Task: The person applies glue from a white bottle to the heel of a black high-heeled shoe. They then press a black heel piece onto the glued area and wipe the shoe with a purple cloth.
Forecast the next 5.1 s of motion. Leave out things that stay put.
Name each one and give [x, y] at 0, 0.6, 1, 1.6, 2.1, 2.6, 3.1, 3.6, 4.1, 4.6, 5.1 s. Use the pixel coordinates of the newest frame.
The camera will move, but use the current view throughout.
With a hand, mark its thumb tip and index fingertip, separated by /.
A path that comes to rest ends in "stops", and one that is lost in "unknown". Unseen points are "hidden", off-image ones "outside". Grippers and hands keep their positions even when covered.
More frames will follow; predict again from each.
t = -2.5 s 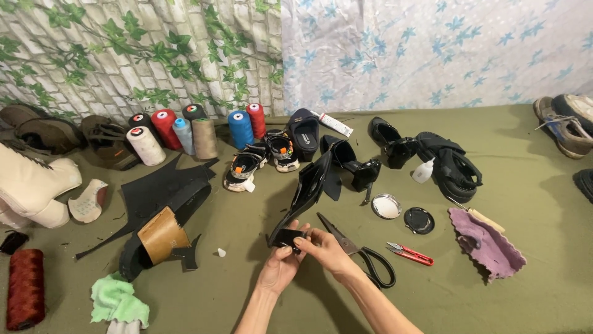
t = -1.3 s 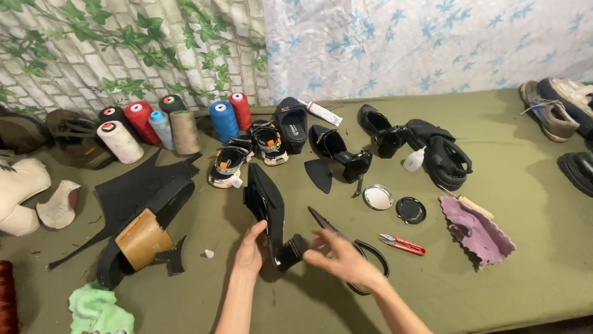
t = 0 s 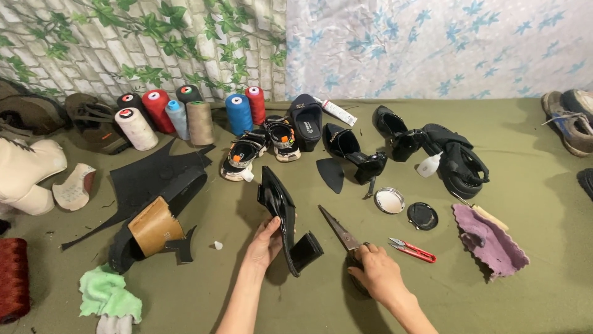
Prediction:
purple cloth: [490, 241] [490, 241] [490, 241] [490, 241] [490, 241] [490, 241] [490, 241] [479, 231] [481, 251] [491, 247] [454, 248]
right hand: [351, 271]/[359, 261] [340, 265]/[355, 266] [379, 252]/[383, 253] [370, 240]/[373, 239] [383, 225]/[384, 227] [327, 198]/[331, 191] [444, 218]/[439, 216] [454, 228]/[474, 212] [478, 222]/[470, 224] [500, 217]/[496, 217] [459, 250]/[442, 231]

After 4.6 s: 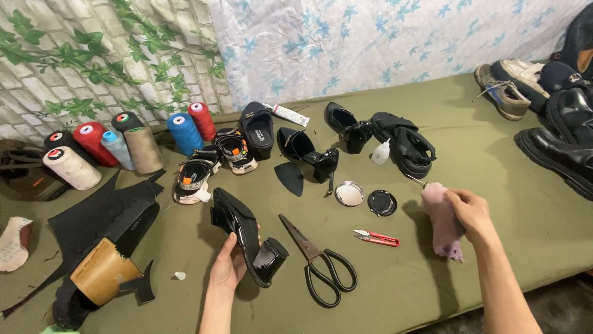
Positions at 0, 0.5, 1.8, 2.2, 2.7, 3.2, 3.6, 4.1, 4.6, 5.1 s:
purple cloth: [444, 223] [412, 230] [421, 238] [413, 243] [424, 242] [425, 243] [412, 243] [390, 211] [316, 245] [290, 257]
right hand: [447, 192]/[445, 193] [417, 231]/[400, 216] [397, 200]/[398, 203] [392, 203]/[398, 196] [388, 198]/[391, 195] [389, 201]/[391, 198] [397, 206]/[393, 197] [392, 196]/[382, 188] [307, 227]/[297, 222] [283, 238]/[269, 232]

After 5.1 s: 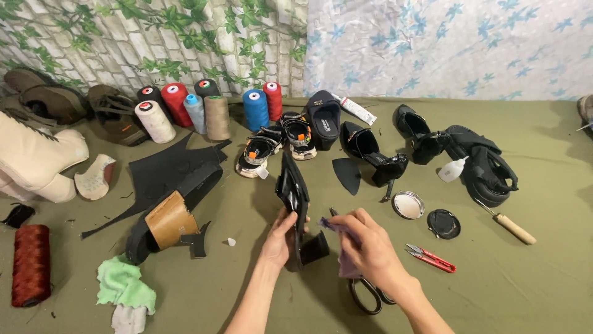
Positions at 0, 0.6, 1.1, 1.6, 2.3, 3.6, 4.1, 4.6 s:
black patent block-heeled shoe: [296, 210] [313, 212] [310, 213] [310, 212] [312, 212] [307, 217] stops
purple cloth: [347, 253] [337, 232] [332, 231] [323, 230] [332, 238] [538, 286] stops
left hand: [297, 215]/[299, 204] [319, 232]/[307, 206] [316, 228]/[304, 203] [316, 229]/[304, 203] [320, 236]/[305, 202] [315, 229]/[304, 207] [314, 229]/[303, 205] [310, 229]/[307, 204]
right hand: [344, 233]/[331, 223] [337, 207]/[323, 195] [322, 220]/[315, 208] [320, 225]/[314, 216] [326, 219]/[322, 209] [463, 236]/[469, 222] [433, 239]/[459, 210] [434, 235]/[460, 212]

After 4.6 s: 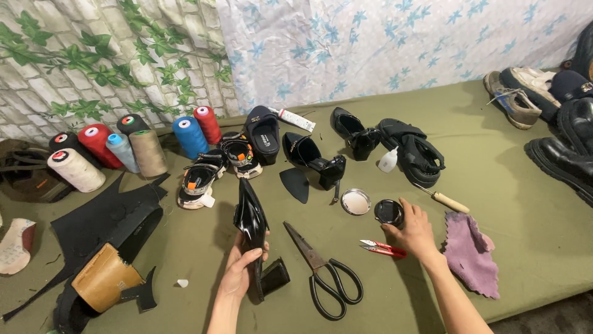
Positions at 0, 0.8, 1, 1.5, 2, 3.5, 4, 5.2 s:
left hand: [261, 250]/[255, 224] [258, 249]/[255, 225] [258, 247]/[255, 227] [248, 243]/[258, 230] [239, 240]/[255, 227] [234, 236]/[253, 226] stops

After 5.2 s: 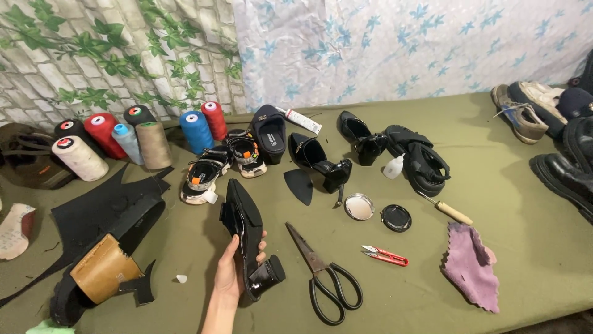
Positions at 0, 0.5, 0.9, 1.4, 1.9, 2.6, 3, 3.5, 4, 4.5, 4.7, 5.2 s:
black patent block-heeled shoe: [248, 238] [247, 238] [248, 238] [249, 239] [254, 242] [255, 240] [259, 243] [259, 246] [258, 252] stops
left hand: [237, 234]/[261, 232] [236, 234]/[259, 230] [237, 234]/[262, 231] [236, 238]/[262, 231] [251, 246]/[261, 237] [251, 248]/[259, 236] [253, 248]/[270, 243] [259, 249]/[272, 254] [269, 257]/[276, 257] [276, 265]/[277, 262] stops

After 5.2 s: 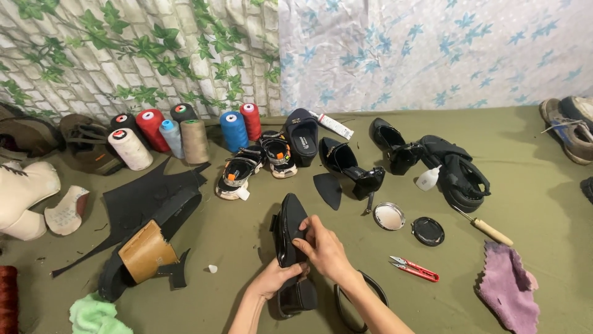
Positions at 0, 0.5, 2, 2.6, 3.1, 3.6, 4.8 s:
black patent block-heeled shoe: [292, 251] [289, 246] [279, 244] stops
red thread snips: [415, 269] [415, 269] [414, 268] [404, 257] [400, 257] [403, 265] [403, 265]
left hand: [304, 265]/[307, 259] [302, 255]/[308, 251] [284, 242]/[299, 239] [285, 243]/[300, 240] [286, 243]/[302, 239] [277, 235]/[302, 238] [268, 235]/[288, 233]
right hand: [296, 240]/[304, 232] [324, 233]/[328, 228] [413, 279]/[414, 266] [402, 267]/[408, 260] [401, 265]/[409, 259] [352, 281]/[362, 267] [351, 282]/[361, 267]

